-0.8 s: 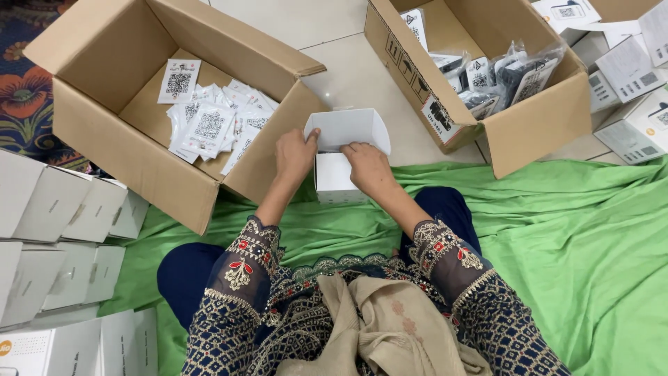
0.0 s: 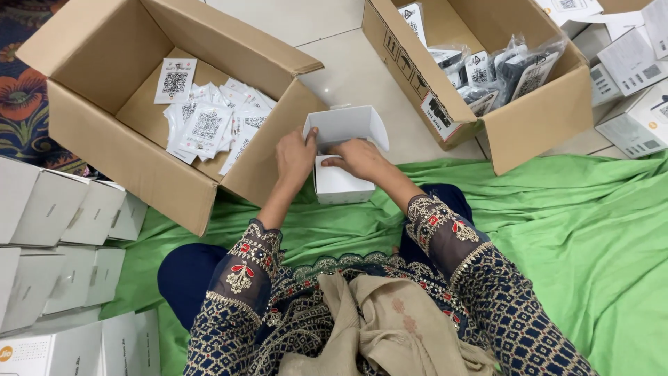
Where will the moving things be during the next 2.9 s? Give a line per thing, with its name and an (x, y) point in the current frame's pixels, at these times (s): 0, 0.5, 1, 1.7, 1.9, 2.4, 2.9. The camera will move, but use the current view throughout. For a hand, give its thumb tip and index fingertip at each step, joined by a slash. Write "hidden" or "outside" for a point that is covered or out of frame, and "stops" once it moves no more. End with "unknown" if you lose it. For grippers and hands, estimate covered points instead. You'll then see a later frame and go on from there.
left hand: (315, 130)/(308, 132) (317, 146)/(316, 141) (330, 186)/(318, 140) (332, 149)/(324, 147) (325, 147)/(320, 165) (325, 176)/(320, 152) (332, 135)/(328, 110)
right hand: (324, 167)/(327, 157) (364, 146)/(382, 130) (355, 189)/(371, 133) (366, 147)/(367, 141) (365, 157)/(366, 144) (372, 171)/(363, 155) (366, 124)/(367, 105)

